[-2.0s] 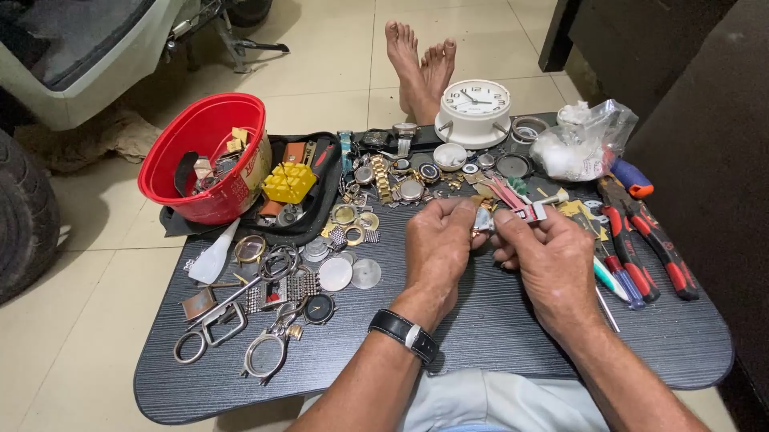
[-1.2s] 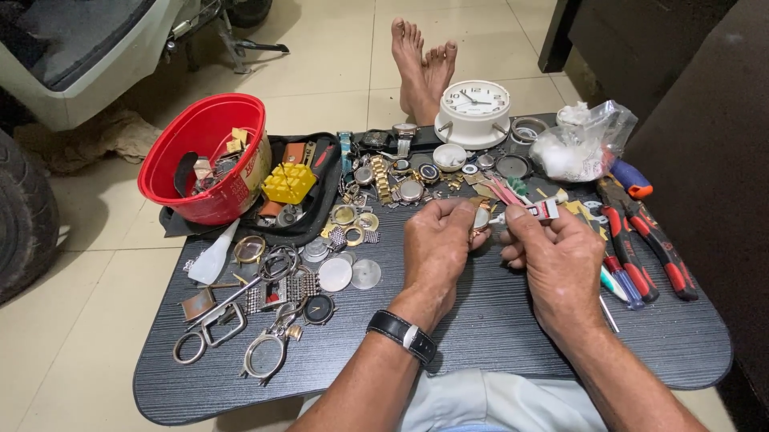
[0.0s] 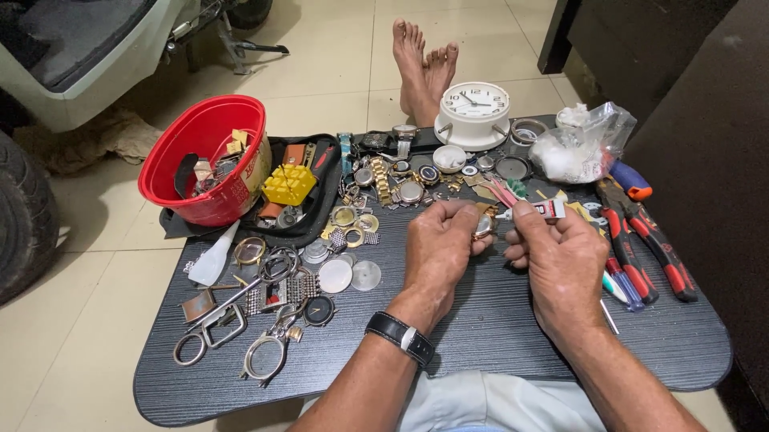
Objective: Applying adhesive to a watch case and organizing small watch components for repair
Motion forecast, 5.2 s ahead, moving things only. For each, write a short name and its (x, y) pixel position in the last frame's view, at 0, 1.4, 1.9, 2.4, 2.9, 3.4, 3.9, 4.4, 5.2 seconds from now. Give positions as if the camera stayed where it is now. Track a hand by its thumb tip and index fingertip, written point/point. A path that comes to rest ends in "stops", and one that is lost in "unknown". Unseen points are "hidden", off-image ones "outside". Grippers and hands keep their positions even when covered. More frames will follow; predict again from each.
small white and red glue tube: (538, 210) (539, 212) (516, 187) (482, 209) stops
gold wristwatch case: (483, 223) (478, 221) (450, 207) (451, 208) (449, 208) (454, 209) (452, 208) (455, 213) (457, 217)
left hand: (468, 209)/(473, 205) (462, 210)/(470, 207) (441, 201)/(435, 195) (439, 204)/(432, 194) (440, 205)/(433, 192) (446, 204)/(438, 194) (444, 209)/(433, 190) (438, 205)/(433, 193) (440, 206)/(431, 201)
right hand: (523, 202)/(524, 220) (527, 201)/(528, 221) (501, 194)/(509, 190) (497, 196)/(515, 176) (535, 225)/(540, 225) (531, 230)/(533, 230) (522, 226)/(528, 216) (480, 243)/(468, 229) (477, 241)/(474, 237)

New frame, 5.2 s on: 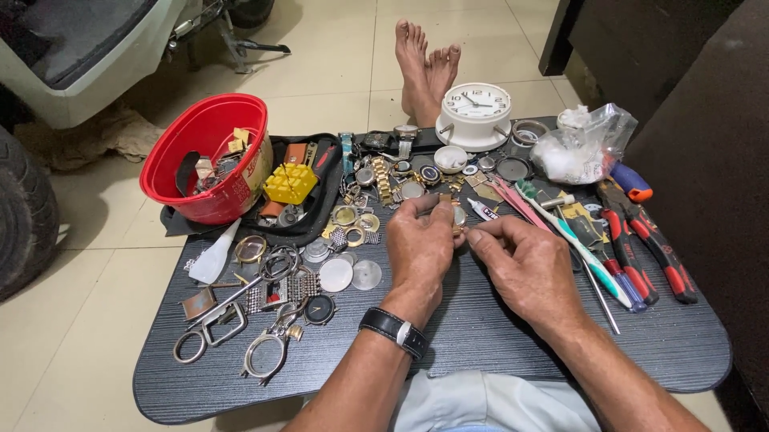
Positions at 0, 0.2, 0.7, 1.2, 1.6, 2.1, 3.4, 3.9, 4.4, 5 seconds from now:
left hand: (441, 205)/(432, 200) (441, 205)/(434, 202) (442, 202)/(433, 202) (444, 203)/(433, 203) (445, 204)/(434, 204) (445, 204)/(432, 204) (454, 210)/(447, 200) (454, 214)/(455, 205) stops
right hand: (477, 240)/(474, 236) (478, 241)/(473, 237) (480, 240)/(475, 235) (482, 237)/(477, 233) (482, 235)/(479, 231) (478, 241)/(473, 235) (482, 235)/(488, 223) (477, 235)/(486, 226) (494, 236)/(495, 213) (486, 237)/(487, 231)

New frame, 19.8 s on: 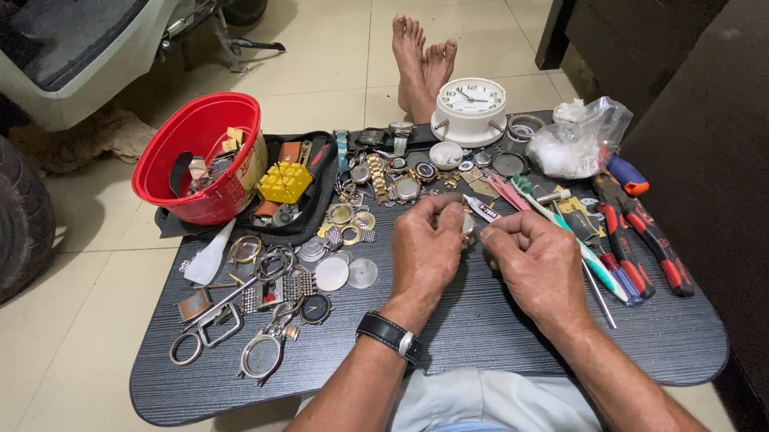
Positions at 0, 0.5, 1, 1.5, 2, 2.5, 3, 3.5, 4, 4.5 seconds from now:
left hand: (453, 210)/(456, 201) (454, 209)/(460, 200) (463, 215)/(471, 205) (460, 211)/(465, 202) (455, 208)/(454, 197) stops

